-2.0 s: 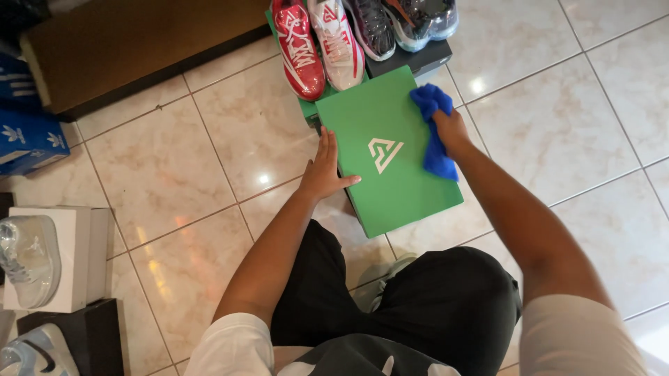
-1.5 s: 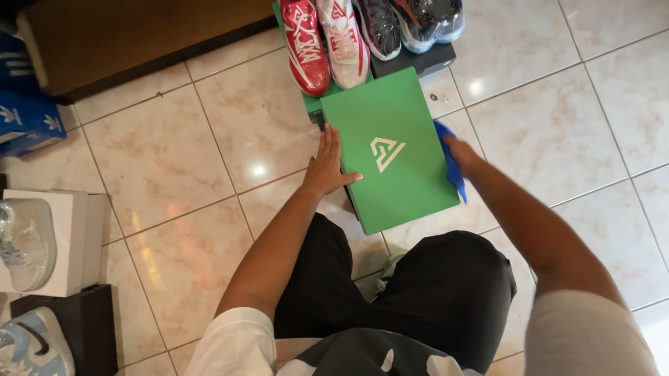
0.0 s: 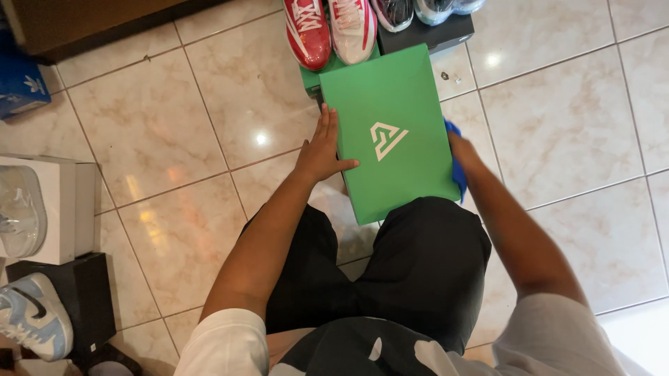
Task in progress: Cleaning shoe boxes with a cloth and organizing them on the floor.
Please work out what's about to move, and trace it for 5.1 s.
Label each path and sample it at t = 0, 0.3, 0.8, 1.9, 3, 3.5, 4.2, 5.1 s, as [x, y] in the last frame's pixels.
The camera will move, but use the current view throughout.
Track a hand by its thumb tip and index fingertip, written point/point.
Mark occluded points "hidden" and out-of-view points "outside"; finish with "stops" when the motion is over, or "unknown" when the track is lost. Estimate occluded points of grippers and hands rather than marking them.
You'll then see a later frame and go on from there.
blue cloth: [457, 159] [435, 70] [386, 115] [402, 134] [374, 94] [422, 124] [382, 185] [424, 129]
left hand: [357, 162]/[333, 110] [359, 168]/[333, 111] [359, 166]/[334, 112] [345, 149]/[340, 112] [345, 142]/[335, 104] [347, 138]/[335, 103] [346, 139]/[348, 107] [341, 140]/[345, 107]
right hand: [438, 133]/[435, 148] [435, 43]/[426, 38] [366, 136]/[354, 98] [386, 160]/[366, 134] [352, 99]/[349, 66] [405, 134]/[398, 103] [384, 206]/[354, 191] [412, 144]/[417, 108]

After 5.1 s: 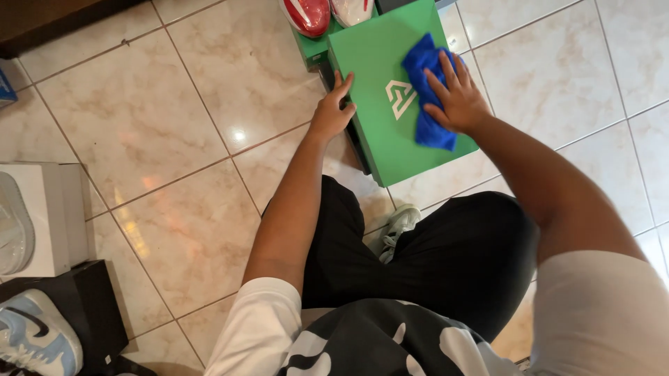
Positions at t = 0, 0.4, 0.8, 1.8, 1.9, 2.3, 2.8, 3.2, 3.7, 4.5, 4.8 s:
blue cloth: [434, 92] [378, 53] [364, 81] [335, 99] [341, 118] [359, 170] [329, 114] [341, 117] [336, 118] [333, 139] [329, 142]
green shoe box with white logo: [402, 95] [399, 94] [399, 102] [397, 100] [394, 102] [393, 105] [390, 113] [388, 112] [381, 113] [381, 110] [376, 111]
left hand: [350, 110]/[352, 74] [350, 112]/[351, 77] [351, 85]/[340, 59] [316, 78]/[328, 68] [334, 101]/[334, 92] [339, 150]/[357, 158] [325, 89]/[334, 88] [339, 100]/[328, 100] [325, 98]/[324, 102] [336, 106]/[322, 94] [333, 98]/[313, 87]
right hand: [423, 107]/[425, 71] [367, 66]/[367, 33] [375, 71]/[376, 53] [420, 77]/[432, 74] [418, 79]/[429, 76] [416, 79]/[427, 74] [420, 90]/[424, 87] [420, 93]/[422, 91] [415, 95]/[417, 92] [418, 92]/[418, 90] [409, 90]/[415, 91]

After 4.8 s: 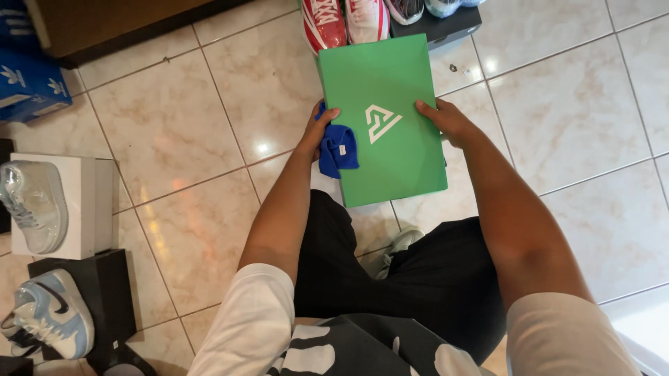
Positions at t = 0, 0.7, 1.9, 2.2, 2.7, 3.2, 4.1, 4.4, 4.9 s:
blue cloth: [337, 147] [317, 127] [204, 73] [199, 80] [195, 82] [208, 82] [223, 87] [224, 98] [236, 103]
green shoe box with white logo: [383, 120] [365, 92] [236, 8] [228, 16] [215, 23] [227, 31] [243, 38] [245, 40] [247, 42]
left hand: [340, 105]/[325, 97] [308, 82]/[301, 76] [179, 16]/[170, 13] [175, 24]/[168, 24] [178, 33]/[168, 29] [202, 40]/[186, 32] [214, 47]/[199, 42] [216, 62]/[198, 55] [226, 69]/[209, 58]
right hand: [414, 100]/[423, 103] [415, 90]/[419, 82] [297, 9]/[303, 4] [283, 15]/[288, 5] [264, 23]/[272, 8] [274, 34]/[282, 24] [289, 43]/[300, 32] [297, 55]/[308, 50] [294, 56]/[307, 48]

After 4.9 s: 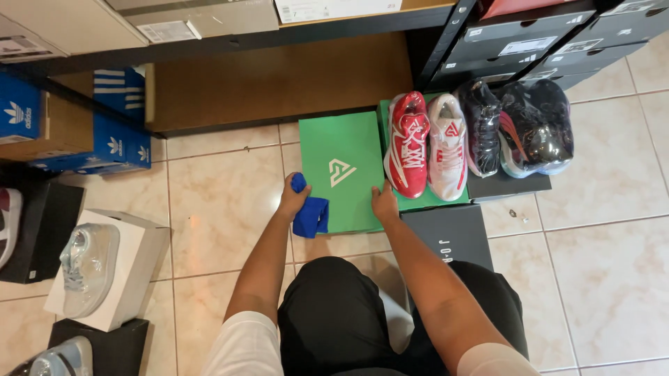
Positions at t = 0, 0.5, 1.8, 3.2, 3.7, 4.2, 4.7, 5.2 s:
blue cloth: [309, 213] [309, 213] [312, 198] [481, 161] [482, 173] [475, 179] [469, 189] [477, 197]
plastic-wrapped pair of black sneakers with pink-orange stripes: [535, 126] [535, 126] [542, 112] [536, 117] [534, 131] [545, 139] [557, 153] [562, 155]
left hand: [311, 183]/[297, 171] [307, 183]/[292, 171] [322, 198]/[337, 175] [492, 154]/[468, 125] [492, 165]/[472, 138] [484, 170]/[475, 145] [479, 178]/[472, 156] [493, 179]/[477, 175]
right hand: [374, 185]/[385, 179] [369, 189]/[378, 181] [520, 148]/[576, 132] [503, 149]/[566, 125] [500, 152]/[551, 134] [507, 152]/[562, 143] [512, 174]/[555, 173] [499, 188]/[544, 185]

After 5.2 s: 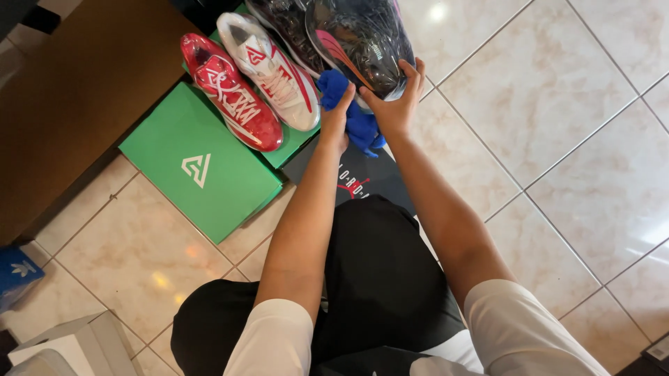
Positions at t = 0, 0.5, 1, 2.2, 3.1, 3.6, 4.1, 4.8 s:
blue cloth: [351, 113] [308, 119] [229, 165] [215, 213] [174, 185] [179, 186] [162, 156] [228, 166]
plastic-wrapped pair of black sneakers with pink-orange stripes: [361, 40] [315, 36] [210, 80] [212, 155] [208, 164] stops
left hand: [349, 89]/[342, 88] [296, 88]/[296, 87] [197, 131]/[210, 124] [206, 190]/[187, 185] [147, 172]/[138, 163] [165, 177]/[157, 167] [141, 188]/[139, 169] [222, 177]/[201, 162]
right hand: [363, 92]/[399, 62] [314, 108]/[356, 71] [208, 173]/[233, 130] [215, 215]/[227, 182] [192, 176]/[199, 146] [176, 176]/[179, 155] [170, 148]/[151, 107] [211, 168]/[216, 147]

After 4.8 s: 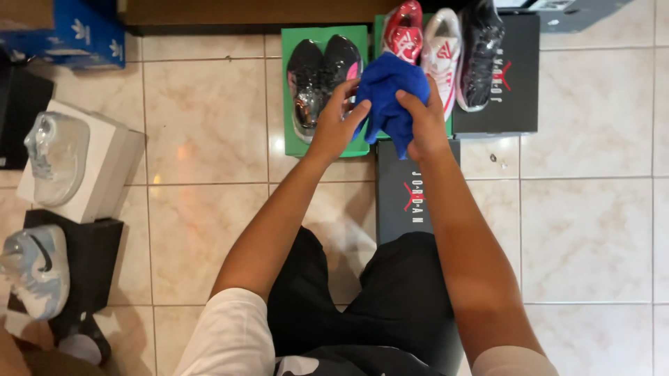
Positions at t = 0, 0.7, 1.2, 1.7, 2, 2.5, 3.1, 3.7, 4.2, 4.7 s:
blue cloth: [391, 100] [462, 173] [430, 178] [429, 163] [457, 167] [424, 176] [418, 206] [431, 231] [400, 176] [456, 174]
left hand: [372, 104]/[361, 80] [450, 155]/[458, 134] [437, 209]/[439, 187] [452, 191]/[448, 161] [474, 201]/[476, 172] [427, 205]/[432, 185] [409, 239]/[426, 222] [426, 273]/[443, 254] [392, 204]/[410, 177] [456, 207]/[469, 182]
right hand: [392, 90]/[407, 78] [469, 177]/[486, 149] [465, 223]/[473, 212] [445, 228]/[467, 213] [439, 229]/[469, 220] [433, 232]/[474, 219] [432, 245]/[473, 219] [471, 237]/[495, 223] [436, 232]/[453, 214] [438, 232]/[454, 215]

